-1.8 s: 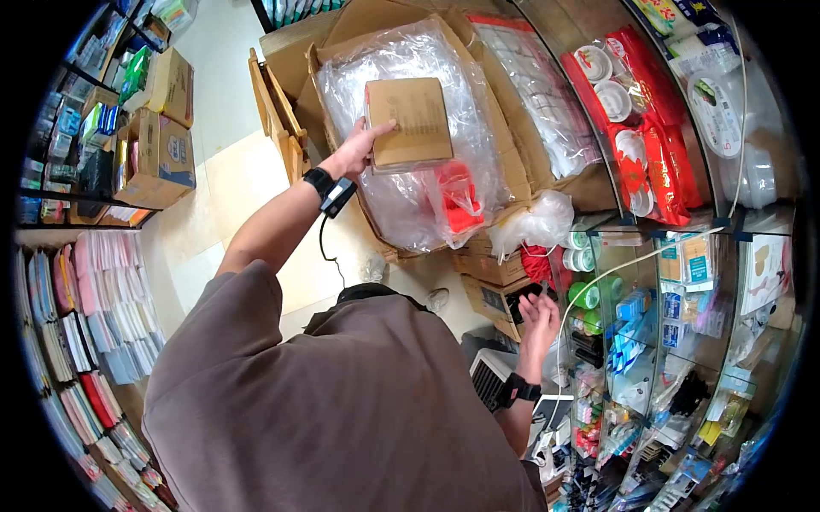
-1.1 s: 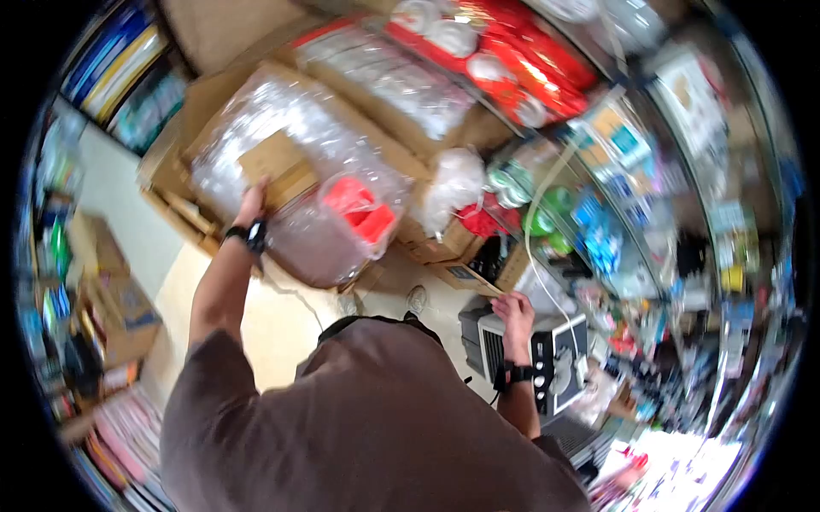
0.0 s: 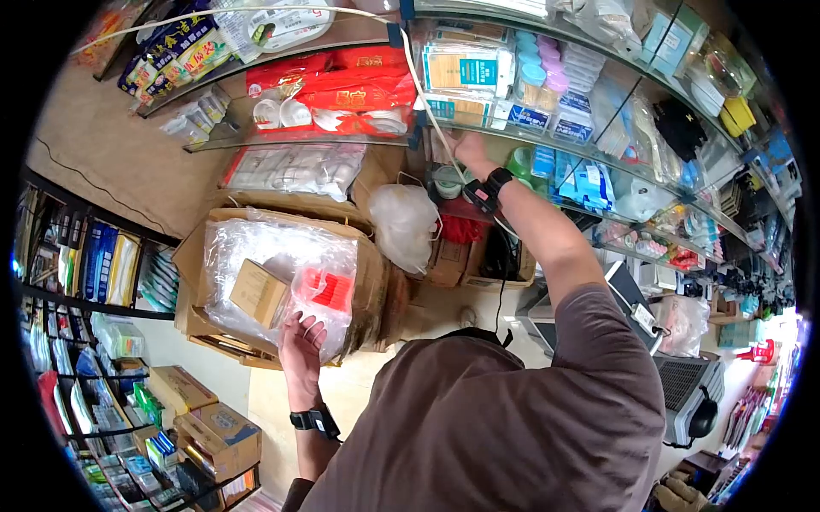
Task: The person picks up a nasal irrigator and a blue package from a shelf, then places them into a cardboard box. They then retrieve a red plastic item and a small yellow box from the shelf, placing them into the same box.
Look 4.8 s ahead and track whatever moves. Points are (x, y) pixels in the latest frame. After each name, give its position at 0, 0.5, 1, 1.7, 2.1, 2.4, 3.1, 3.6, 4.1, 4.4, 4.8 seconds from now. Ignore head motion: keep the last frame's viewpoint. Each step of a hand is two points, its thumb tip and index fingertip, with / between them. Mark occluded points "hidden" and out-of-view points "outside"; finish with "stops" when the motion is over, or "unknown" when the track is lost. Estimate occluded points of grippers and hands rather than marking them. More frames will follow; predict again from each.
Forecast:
flat brown cardboard-backed pack: hidden hidden hidden hidden (506, 160) (522, 191) (456, 240) (349, 286) (256, 306) (245, 296) (250, 292)
left hand: (293, 321)/(300, 312) (322, 331)/(328, 323) (329, 326)/(335, 319) (322, 336)/(329, 329) (328, 326)/(333, 317) (335, 313)/(341, 306) (378, 290)/(391, 282) (334, 326)/(341, 315) (255, 330)/(261, 326) (243, 316)/(251, 316) (247, 311)/(255, 317)
right hand: (436, 131)/(453, 125) (439, 134)/(446, 134) (454, 135)/(465, 126) (481, 132)/(489, 128) (533, 160)/(529, 161) (562, 203)/(549, 200) (503, 280)/(489, 253) (395, 307)/(387, 285) (406, 300)/(402, 295) (438, 306)/(435, 302) (455, 310)/(455, 308)

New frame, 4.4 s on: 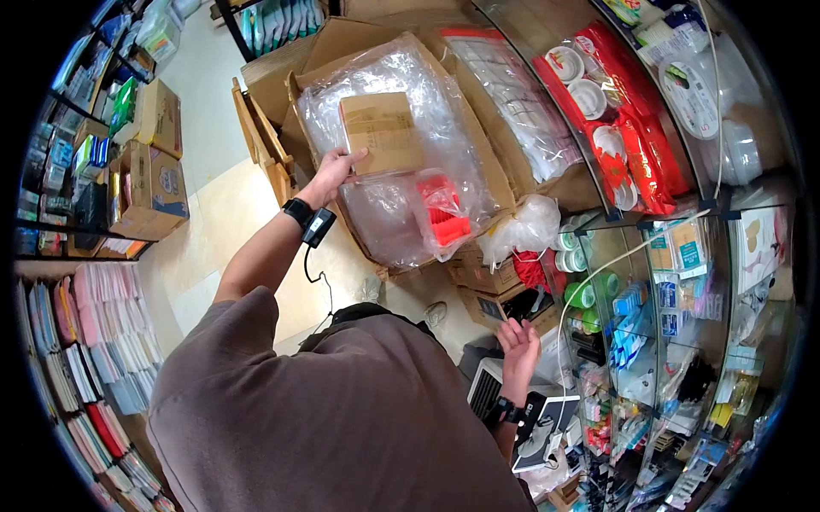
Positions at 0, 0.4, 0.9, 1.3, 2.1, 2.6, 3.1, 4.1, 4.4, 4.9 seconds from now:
small yellow-labeled plastic box: hidden hidden hidden hidden hidden hidden hidden (606, 303) (565, 299) (508, 276)
left hand: (364, 148)/(361, 154) (365, 147)/(360, 158) (370, 145)/(357, 159) (369, 145)/(353, 137) (453, 267)/(456, 265) (444, 288)/(445, 284) (445, 288)/(445, 285) (474, 268)/(474, 266) (521, 282)/(519, 280) (504, 273)/(502, 274)
right hand: (534, 330)/(524, 321) (537, 343)/(531, 338) (571, 345)/(568, 342) (599, 324)/(598, 321) (634, 279)/(640, 282) (632, 276)/(637, 279) (634, 286)/(638, 280) (597, 310)/(615, 297) (557, 311)/(579, 284) (501, 293)/(520, 256)

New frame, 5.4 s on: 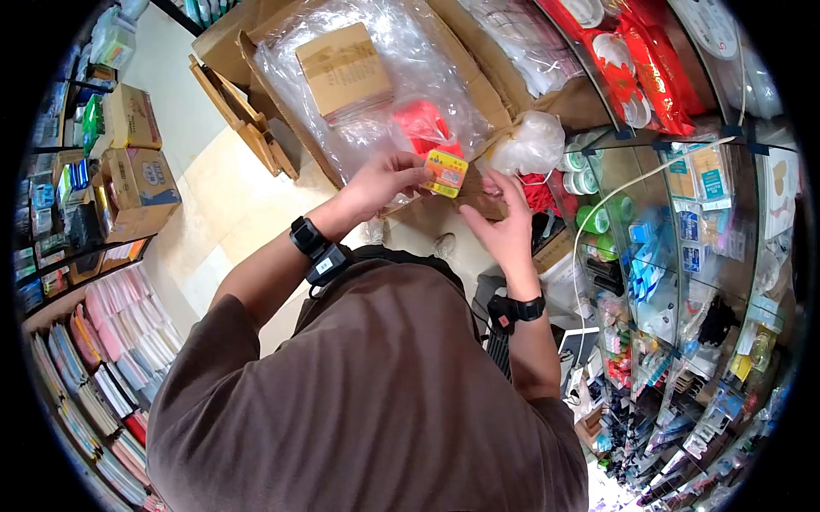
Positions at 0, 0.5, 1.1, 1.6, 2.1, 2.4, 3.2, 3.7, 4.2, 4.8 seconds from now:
small yellow-labeled plastic box: (445, 173) (392, 133) (340, 76) stops
small yellow-labeled plastic box: hidden hidden hidden hidden hidden hidden (644, 225) (648, 230) (561, 230) (478, 208)
left hand: (431, 172)/(437, 176) (377, 133)/(385, 135) (333, 79)/(334, 87) (330, 78)/(316, 80) (452, 178)/(453, 179) (485, 204)/(484, 206) (462, 220)/(459, 222) (440, 208)/(440, 209) (477, 192)/(482, 196) (455, 192)/(460, 211)
right hand: (468, 208)/(490, 171) (523, 219)/(530, 210) (542, 236)/(546, 230) (559, 248)/(563, 242) (624, 259)/(630, 258) (637, 239)/(644, 235) (646, 231)/(648, 225) (643, 242)/(652, 242) (570, 233)/(569, 231) (497, 198)/(488, 203)

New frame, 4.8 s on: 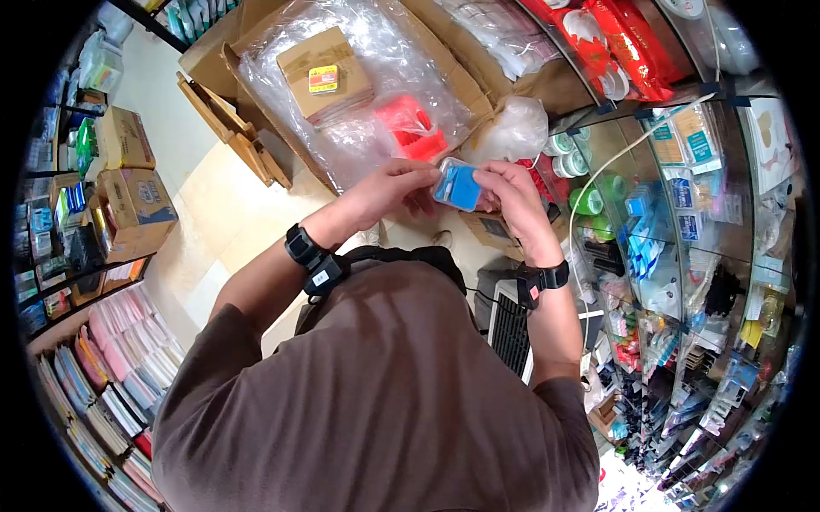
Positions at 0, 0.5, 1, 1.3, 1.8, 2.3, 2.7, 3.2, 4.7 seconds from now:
small yellow-labeled plastic box: (459, 184) (417, 174) (407, 164) (405, 163) (404, 168) (413, 157) (387, 123) (324, 76) (321, 78)
left hand: (434, 170)/(442, 189) (397, 157)/(412, 177) (404, 193)/(402, 141) (397, 181)/(400, 142) (383, 138)/(399, 136) (387, 154)/(396, 152) (367, 122)/(374, 125) (309, 76)/(305, 70) (409, 176)/(414, 172)
right hand: (477, 173)/(469, 180) (435, 174)/(426, 162) (422, 182)/(424, 146) (421, 180)/(424, 145) (415, 180)/(413, 156) (419, 169)/(418, 158) (418, 164)/(412, 160) (482, 188)/(475, 186) (642, 200)/(645, 195)

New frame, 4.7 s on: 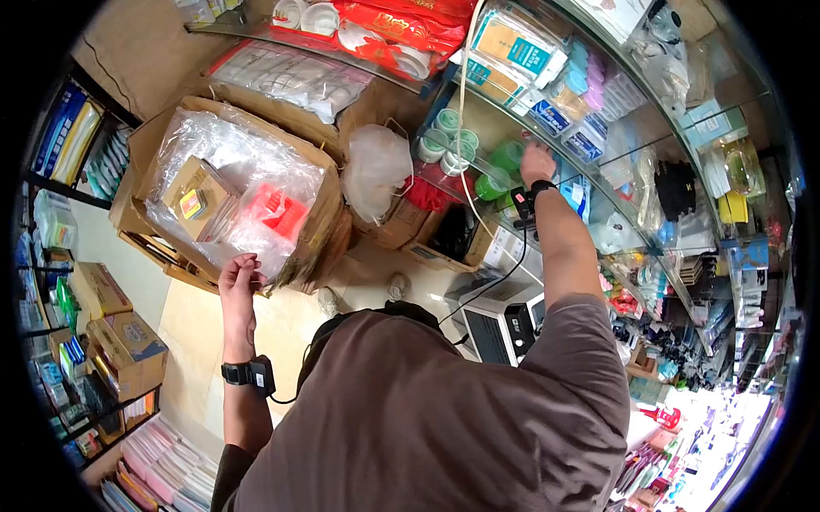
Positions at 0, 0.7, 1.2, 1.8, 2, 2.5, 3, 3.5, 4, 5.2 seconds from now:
small yellow-labeled plastic box: hidden (532, 151) (432, 194) (295, 226) (274, 224) (167, 200) (177, 191) stops
small yellow-labeled plastic box: hidden hidden hidden hidden hidden hidden hidden hidden (535, 151) (502, 183)
left hand: (249, 262)/(253, 256) (258, 258)/(262, 254) (286, 233)/(295, 232) (277, 234)/(285, 225) (256, 233)/(263, 224) (163, 208)/(166, 210) (175, 199)/(178, 206) (162, 207)/(166, 209) (220, 223)/(230, 224) (286, 233)/(292, 230)
right hand: (532, 152)/(534, 145) (531, 164)/(532, 157) (440, 197)/(444, 186) (317, 233)/(303, 215) (293, 234)/(283, 213) (317, 220)/(311, 215) (346, 224)/(341, 220) (429, 205)/(429, 204) (526, 170)/(532, 160) (508, 195)/(512, 185)

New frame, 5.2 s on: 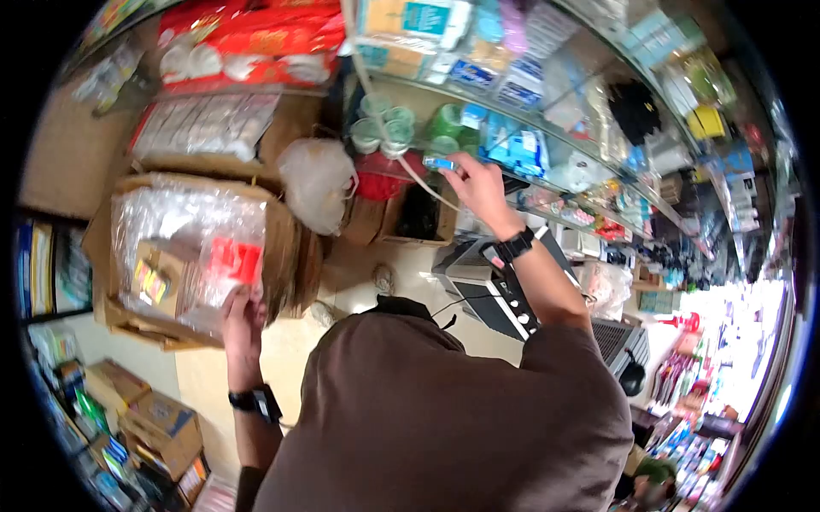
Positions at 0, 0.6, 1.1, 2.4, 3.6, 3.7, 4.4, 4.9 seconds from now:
small yellow-labeled plastic box: (439, 163) (296, 272) (159, 286) (139, 275) stops
small yellow-labeled plastic box: hidden hidden hidden hidden hidden hidden (392, 191) (284, 286)
left hand: (244, 290)/(249, 284) (271, 283)/(282, 283) (154, 298)/(162, 297) (141, 297)/(144, 296) (252, 324)/(256, 320) (252, 322)/(256, 317) (252, 291)/(255, 287) (256, 280)/(269, 282)
right hand: (449, 173)/(451, 162) (321, 273)/(306, 259) (293, 283)/(278, 257) (416, 199)/(418, 196) (464, 94)/(467, 91) (464, 99)/(468, 96) (404, 197)/(400, 184) (306, 280)/(289, 277)

